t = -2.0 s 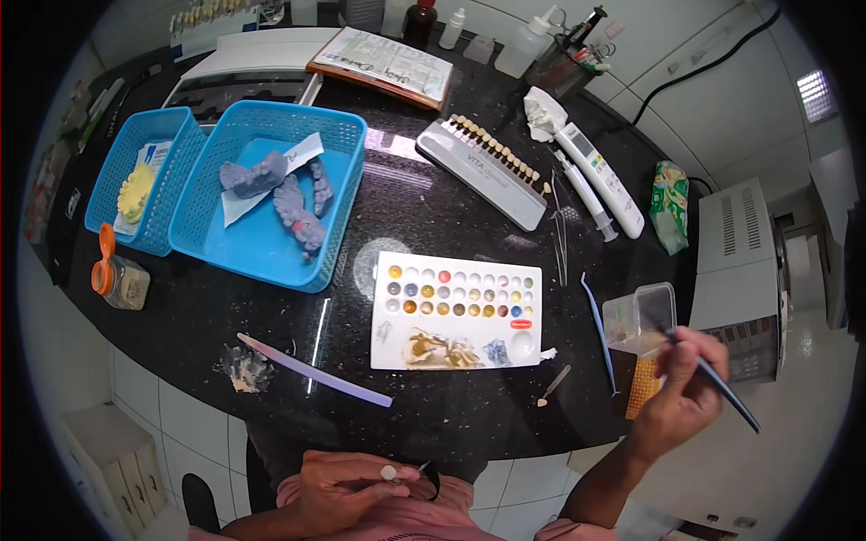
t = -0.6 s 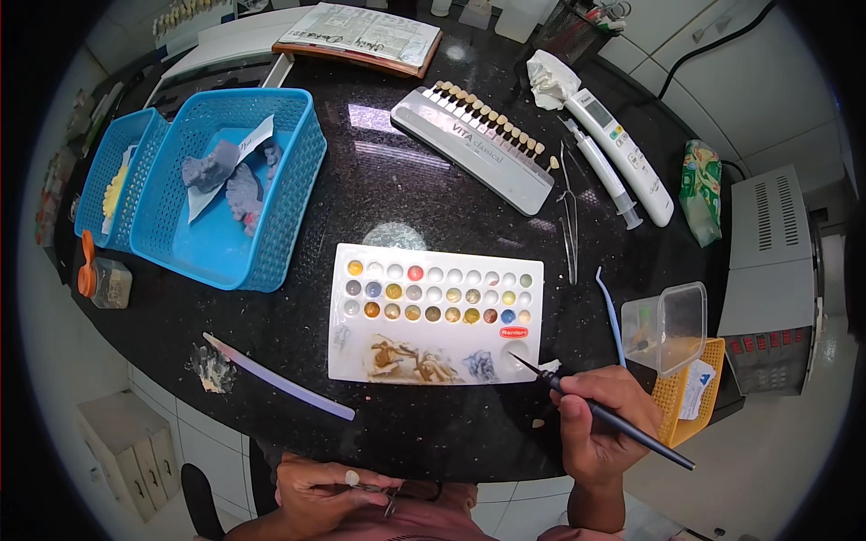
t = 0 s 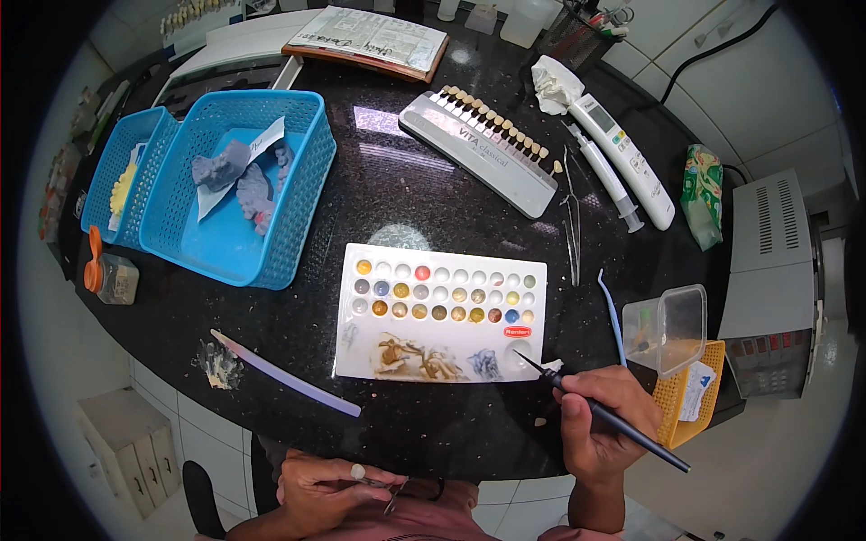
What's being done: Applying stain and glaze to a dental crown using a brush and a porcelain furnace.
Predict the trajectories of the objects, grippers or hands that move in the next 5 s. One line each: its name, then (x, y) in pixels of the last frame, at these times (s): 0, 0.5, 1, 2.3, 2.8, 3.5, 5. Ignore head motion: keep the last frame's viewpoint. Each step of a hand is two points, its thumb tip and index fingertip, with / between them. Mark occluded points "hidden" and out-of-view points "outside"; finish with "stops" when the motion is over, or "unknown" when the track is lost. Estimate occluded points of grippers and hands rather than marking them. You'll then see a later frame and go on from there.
dark blue fine-tipped brush: (602, 413) (602, 413) (601, 416) (482, 516) (482, 517) (480, 513) (607, 441)
white dental crown: (357, 471) (358, 468) (357, 467) (382, 452) stops
left hand: (389, 487)/(382, 480) (388, 486)/(382, 480) (388, 486)/(387, 474) (394, 480)/(396, 472) stops
right hand: (564, 388)/(573, 380) (565, 392)/(573, 378) (566, 393)/(573, 380) (449, 503)/(462, 493) (446, 503)/(456, 495) (446, 499)/(455, 491) (593, 447)/(596, 421)

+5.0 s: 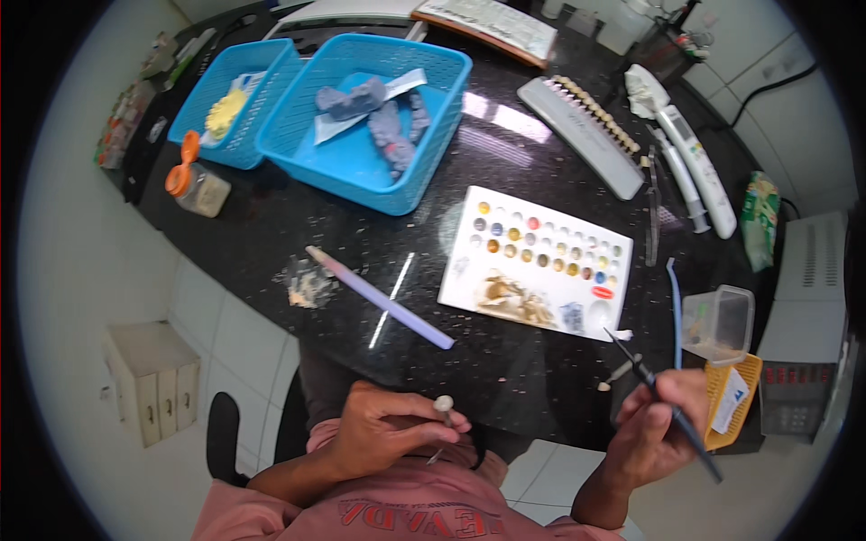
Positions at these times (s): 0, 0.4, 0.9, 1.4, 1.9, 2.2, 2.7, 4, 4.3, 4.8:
dark blue fine-tipped brush: (666, 403) (664, 379) (664, 378) (623, 438) (535, 471) (536, 470) (537, 471) (540, 459) (531, 456) (570, 452)
metal locking forceps: (445, 429) (444, 438) (444, 437) (453, 431) (452, 433) (453, 432) hidden (445, 442) (440, 442) (445, 447)
white dental crown: (444, 403) (430, 413) (430, 411) (453, 407) (452, 404) (453, 404) hidden (451, 384) stops
right hand: (654, 405)/(657, 384) (637, 360)/(647, 354) (637, 355)/(648, 348) (626, 457)/(634, 425) (507, 454)/(519, 447) (510, 455)/(519, 448) (508, 455)/(520, 447) (515, 441)/(534, 431) (501, 439)/(518, 427) (535, 459)/(558, 436)

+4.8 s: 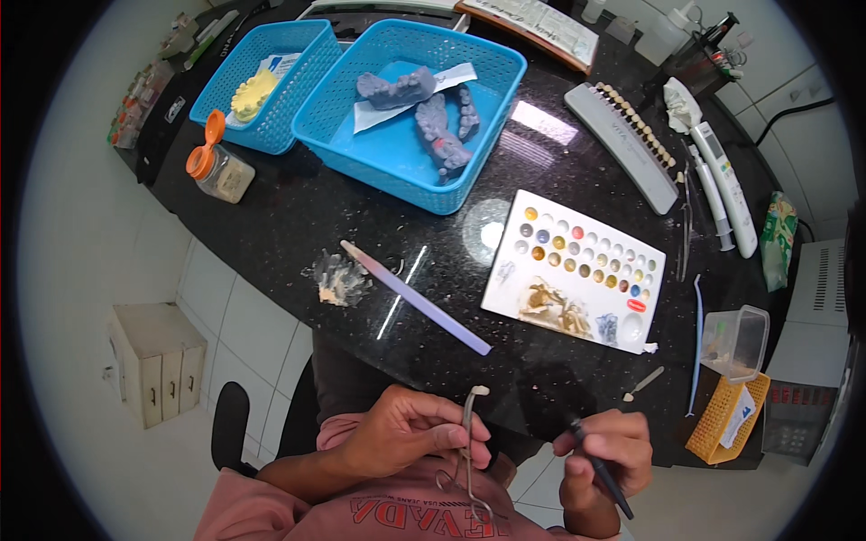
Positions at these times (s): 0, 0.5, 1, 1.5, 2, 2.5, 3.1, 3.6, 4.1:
dark blue fine-tipped brush: (593, 458) (676, 399) (674, 392) (585, 466) (583, 465) (579, 464) (597, 468) (671, 399) (667, 392)
metal locking forceps: (467, 450) (476, 463) (467, 468) (473, 465) (475, 466) (476, 466) (477, 467) (465, 458) (468, 465)
white dental crown: (480, 390) (467, 406) (482, 398) (493, 401) (496, 404) (497, 405) (498, 406) (463, 425) (464, 412)
left hand: (462, 434)/(479, 435) (466, 444)/(477, 445) (455, 436)/(480, 444) (464, 440)/(492, 445) (467, 442)/(494, 450) unknown
right hand: (559, 464)/(583, 442) (655, 380)/(662, 371) (657, 377)/(661, 366) (556, 463)/(580, 443) (554, 459)/(573, 442) (550, 456)/(569, 440) (561, 471)/(581, 444) (650, 380)/(658, 367) (644, 374)/(653, 360)

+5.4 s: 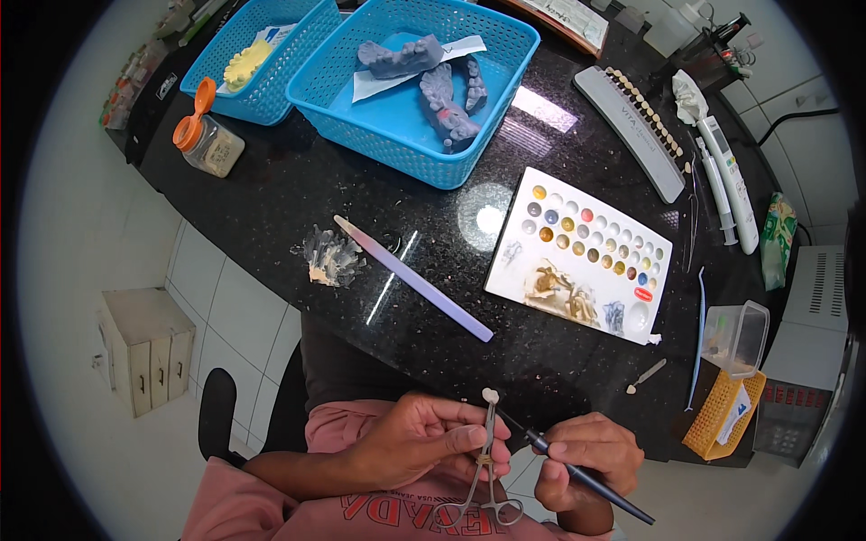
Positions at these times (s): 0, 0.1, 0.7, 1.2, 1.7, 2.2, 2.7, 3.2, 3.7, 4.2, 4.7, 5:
dark blue fine-tipped brush: (576, 472) (581, 470) (580, 475) (583, 474) (698, 396) (686, 381) (636, 453) (550, 465) (550, 467) (552, 470) (567, 460) (566, 461)
metal locking forceps: (486, 458) (486, 458) (492, 458) (494, 456) (484, 448) (474, 448) (489, 449) (484, 453) (485, 454) (486, 454) (451, 450) (449, 449)
white dental crown: (490, 395) (490, 397) (493, 405) (496, 405) (468, 404) (454, 400) (474, 395) (471, 391) (473, 391) (472, 392) (491, 389) (489, 389)
left hand: (480, 433)/(506, 431) (483, 433)/(505, 431) (487, 438)/(506, 427) (489, 438)/(506, 424) (477, 433)/(494, 423) (467, 429)/(483, 424) (481, 425)/(498, 430) (475, 427)/(499, 426) (474, 425)/(497, 430) (474, 427)/(498, 427) (463, 423)/(486, 436) (461, 422)/(484, 436)
right hand: (543, 453)/(563, 443) (551, 455)/(570, 444) (550, 463)/(568, 449) (555, 463)/(571, 451) (683, 378)/(689, 367) (666, 361)/(671, 353) (627, 462)/(642, 436) (522, 444)/(540, 437) (520, 447)/(535, 441) (527, 452)/(537, 446) (541, 449)/(562, 434) (538, 451)/(557, 438)

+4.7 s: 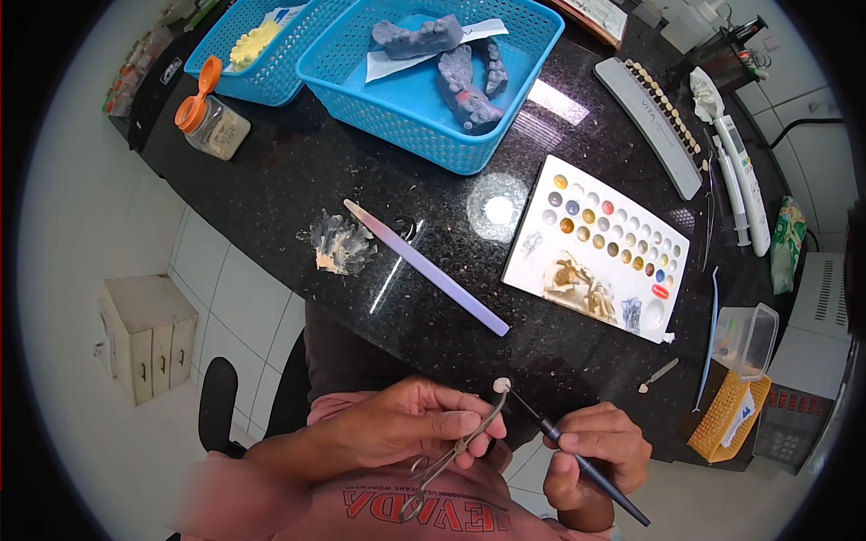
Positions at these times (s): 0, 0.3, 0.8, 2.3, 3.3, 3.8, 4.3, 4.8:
dark blue fine-tipped brush: (579, 460) (578, 461) (584, 462) (681, 432) (707, 388) (625, 463) (578, 472) (591, 475)
metal locking forceps: (460, 446) (458, 446) (457, 445) (482, 445) (480, 434) stops
white dental crown: (502, 384) (501, 385) (501, 383) (461, 403) (456, 411) (480, 412) (485, 407) (475, 410)
left hand: (474, 419)/(496, 432) (471, 418)/(493, 433) (470, 415)/(491, 432) (474, 426)/(485, 424) (464, 416)/(481, 403) (472, 412)/(486, 399) stops
right hand: (553, 448)/(575, 433) (550, 450)/(569, 437) (559, 450)/(575, 436) (666, 415)/(681, 400) (688, 364)/(696, 360) (619, 479)/(629, 447) (545, 462)/(565, 449) (563, 471)/(579, 453)

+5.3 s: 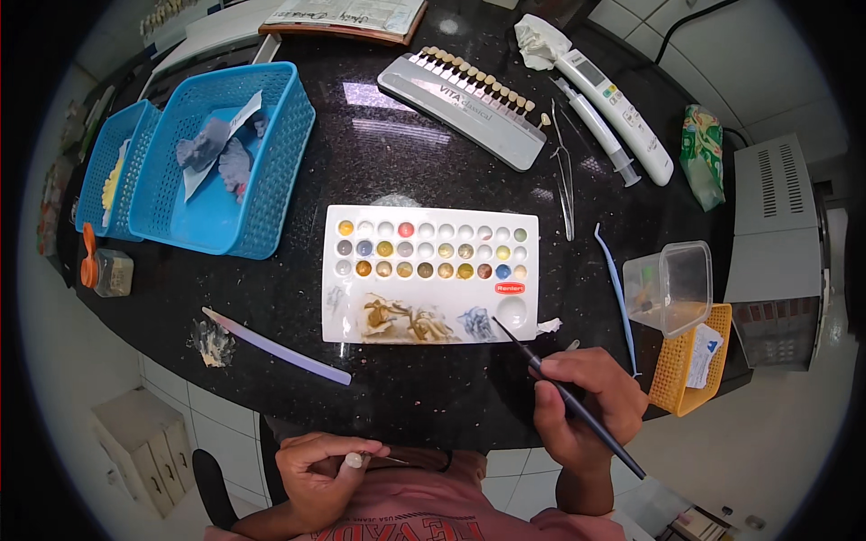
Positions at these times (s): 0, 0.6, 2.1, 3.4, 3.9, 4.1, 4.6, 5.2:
dark blue fine-tipped brush: (570, 399) (575, 387) (487, 486) (485, 486) (541, 457) (602, 392) (603, 375) (583, 423)
white dental crown: (355, 460) (358, 460) (392, 435) (393, 437) (373, 453) (377, 447) (390, 446) (405, 441)
left hand: (363, 448)/(374, 444) (365, 450)/(375, 443) (379, 448)/(387, 431) (380, 449)/(387, 433) (370, 456)/(375, 440) (370, 463)/(369, 449) (382, 465)/(376, 448) (385, 453)/(383, 442)
right hand: (542, 378)/(557, 361) (547, 366)/(562, 352) (456, 481)/(469, 468) (450, 486)/(466, 472) (524, 455)/(538, 435) (577, 377)/(592, 367) (577, 360)/(588, 349) (578, 437)/(581, 406)

